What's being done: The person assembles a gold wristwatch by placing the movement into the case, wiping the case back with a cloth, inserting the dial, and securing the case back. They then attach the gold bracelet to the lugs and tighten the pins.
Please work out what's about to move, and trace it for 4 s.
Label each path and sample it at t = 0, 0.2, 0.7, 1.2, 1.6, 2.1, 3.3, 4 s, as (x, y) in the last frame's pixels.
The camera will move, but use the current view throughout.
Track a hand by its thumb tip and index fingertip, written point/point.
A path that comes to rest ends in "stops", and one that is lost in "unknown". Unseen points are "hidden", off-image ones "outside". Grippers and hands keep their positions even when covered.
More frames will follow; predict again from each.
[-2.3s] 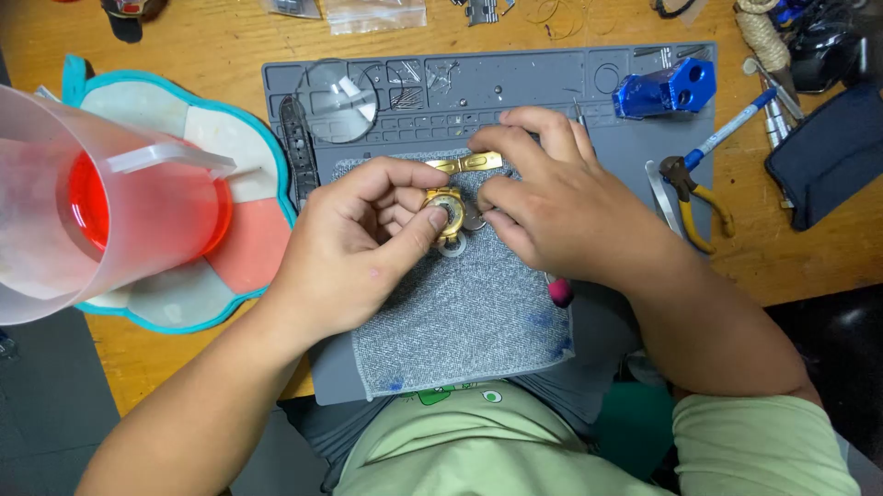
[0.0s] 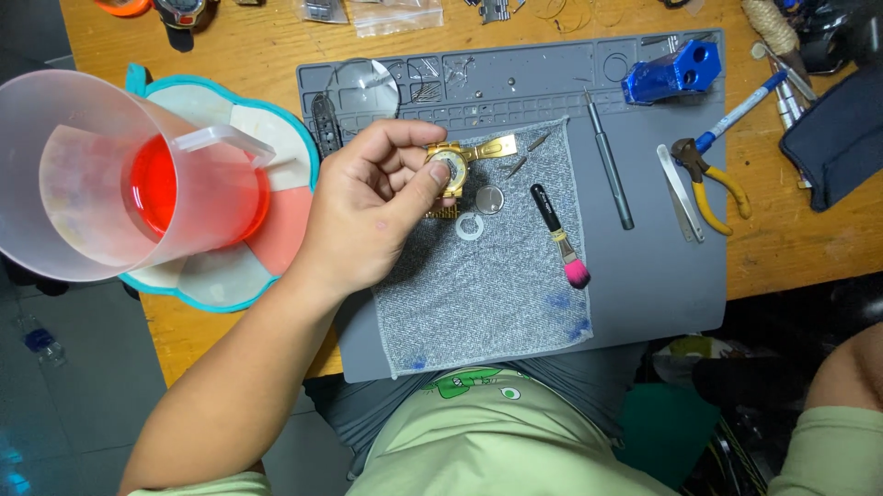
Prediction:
gold watch case: (446, 169) (450, 170) (488, 236) (477, 271) stops
thin winding stem with gold crown: hidden hidden hidden hidden (532, 209) (524, 245) (500, 203) hidden
dark navy cloth: (837, 141) (837, 141) (837, 141) (837, 141) (837, 141) (837, 141) outside (498, 223)
left hand: (441, 174)/(443, 137) (443, 175)/(444, 138) (478, 243)/(482, 221) (474, 282)/(478, 269) (509, 249)/(512, 207) (506, 254)/(517, 244) (478, 216)/(475, 213) (478, 237)/(464, 235)

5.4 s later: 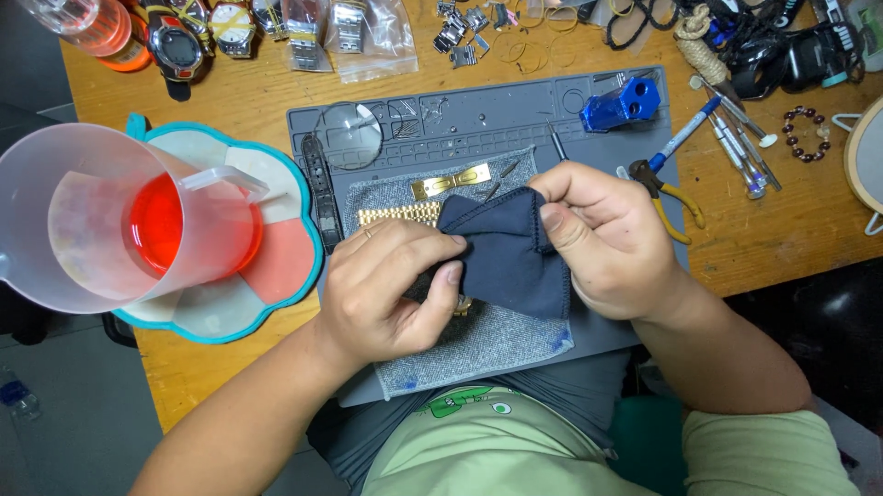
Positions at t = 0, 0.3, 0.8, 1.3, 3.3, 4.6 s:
thin winding stem with gold crown: hidden hidden hidden hidden (481, 268) (479, 237)
dark navy cloth: (506, 254) (502, 249) (485, 246) (457, 238) (721, 167) hidden
left hand: (454, 263)/(457, 246) (458, 266)/(464, 255) (461, 272)/(461, 249) (459, 263)/(457, 255) (459, 274)/(460, 275) (451, 319)/(444, 305)
right hand: (538, 217)/(521, 218) (525, 213)/(510, 217) (510, 231)/(500, 226) (485, 248)/(486, 235) (777, 140)/(748, 162) (483, 243)/(483, 234)

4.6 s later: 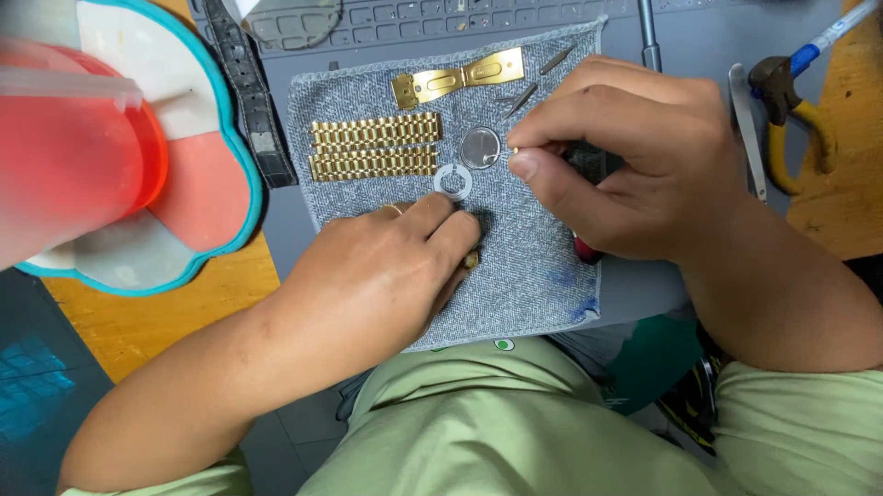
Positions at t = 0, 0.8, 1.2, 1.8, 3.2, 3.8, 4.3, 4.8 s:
gold watch case: (469, 258) (461, 193) (459, 194) (459, 193) (469, 193) stops
thin winding stem with gold crown: (515, 150) (508, 189) (506, 188) (505, 187) (504, 188) (502, 189) stops
left hand: (458, 261)/(450, 243) (462, 216)/(473, 175) (461, 216)/(475, 171) (459, 214)/(475, 170) (454, 216)/(480, 166) (454, 214)/(481, 160) (454, 219)/(481, 156) (457, 213)/(480, 159)
right hand: (520, 160)/(522, 146) (525, 195)/(526, 181) (522, 194)/(526, 179) (522, 199)/(526, 179) (516, 194)/(517, 187) (512, 195)/(512, 187) (510, 197)/(511, 189) (500, 195)/(504, 189)

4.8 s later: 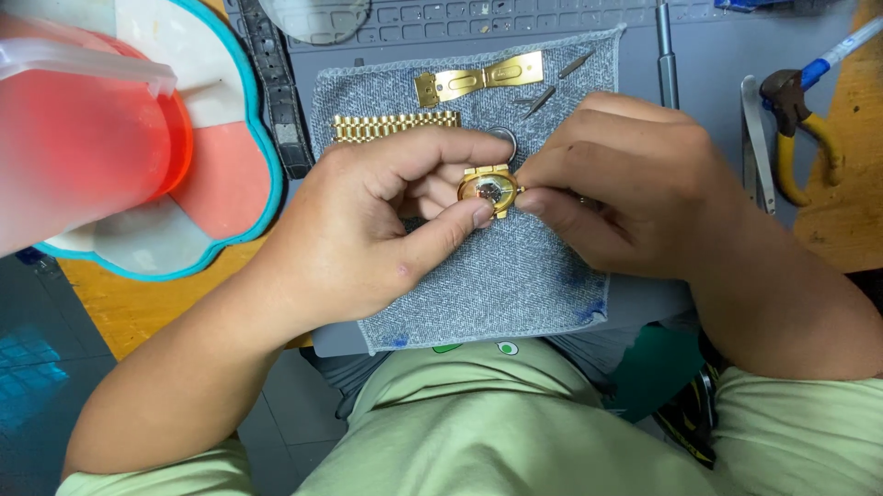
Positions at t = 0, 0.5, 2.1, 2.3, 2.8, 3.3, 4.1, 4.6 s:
gold watch case: (488, 190) (488, 183) (492, 185) (502, 183) (427, 88) (424, 88) (426, 99) (428, 97)
left hand: (478, 213)/(504, 161) (469, 212)/(496, 153) (471, 204)/(501, 156) (484, 207)/(507, 163) (376, 141)/(360, 51) (361, 148)/(350, 65) (377, 148)/(379, 61) (376, 141)/(380, 53)
right hand: (520, 198)/(525, 192) (530, 186)/(534, 174) (529, 182)/(538, 180) (535, 183)/(536, 177) (563, 126)/(549, 81) outside outside unknown

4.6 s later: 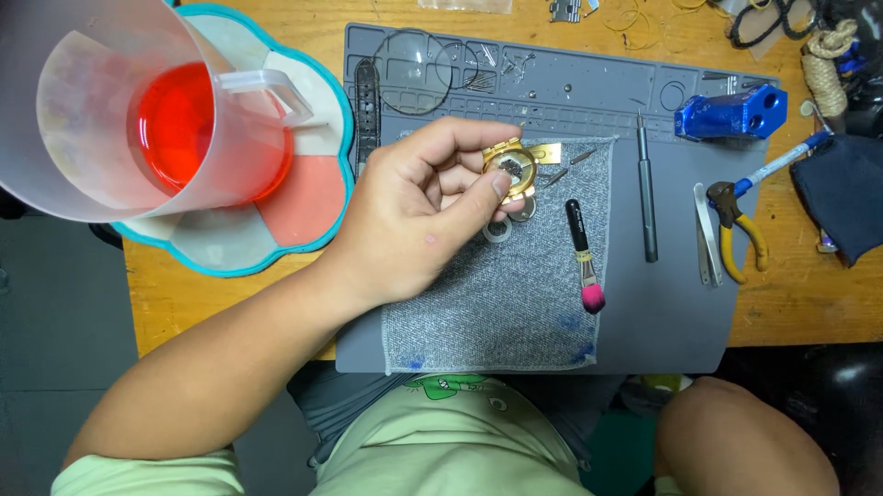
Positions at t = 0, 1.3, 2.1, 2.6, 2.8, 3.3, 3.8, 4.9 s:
gold watch case: (509, 171) (511, 281) (507, 272) stops
dark navy cloth: (844, 190) (844, 190) (844, 190) outside outside (577, 242) (549, 237) (546, 306)
white plastic spacer ring: (497, 229) hidden (566, 269) (563, 220) (559, 216) (569, 239) (544, 224) hidden
left hand: (499, 187)/(512, 137) (519, 283)/(535, 281) (578, 283)/(586, 273) (568, 246)/(572, 232) (565, 238)/(571, 224) (567, 267)/(582, 249) (560, 249)/(568, 230) (546, 272)/(538, 285)

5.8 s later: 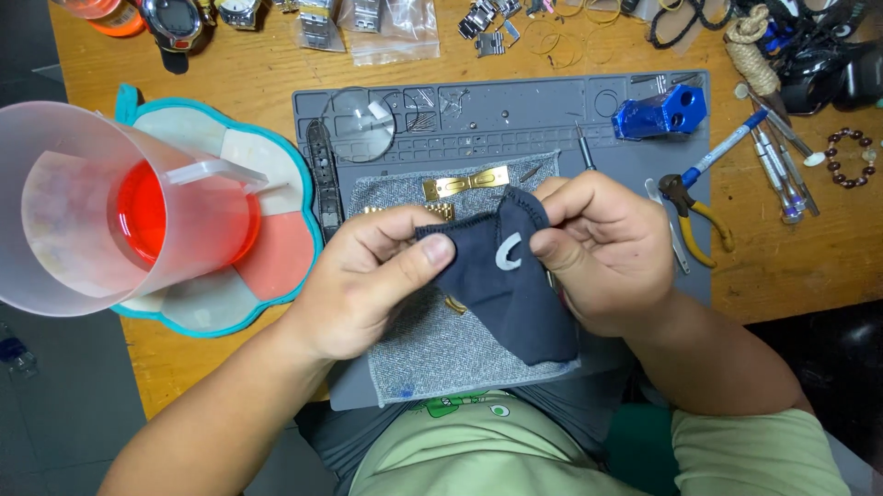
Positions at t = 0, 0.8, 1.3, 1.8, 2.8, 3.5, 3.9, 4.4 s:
dark navy cloth: (506, 278) (479, 266) (477, 271) (492, 265) (477, 283) (467, 294) (473, 270) (476, 286)
white plastic spacer ring: (510, 252) (467, 240) (462, 237) (477, 237) (473, 247) (459, 258) (467, 256) (470, 260)
left hand: (441, 253)/(460, 260) (456, 260)/(452, 253) (443, 257)/(443, 254) (470, 266)/(462, 255) (467, 276)/(457, 267) (448, 265)/(448, 258) (455, 269)/(458, 257) (457, 271)/(459, 265)
right hand: (532, 247)/(538, 232) (502, 252)/(498, 224) (503, 255)/(501, 224) (499, 240)/(504, 231) (481, 257)/(487, 251) (477, 270)/(479, 264) (481, 262)/(479, 250) (486, 269)/(483, 255)

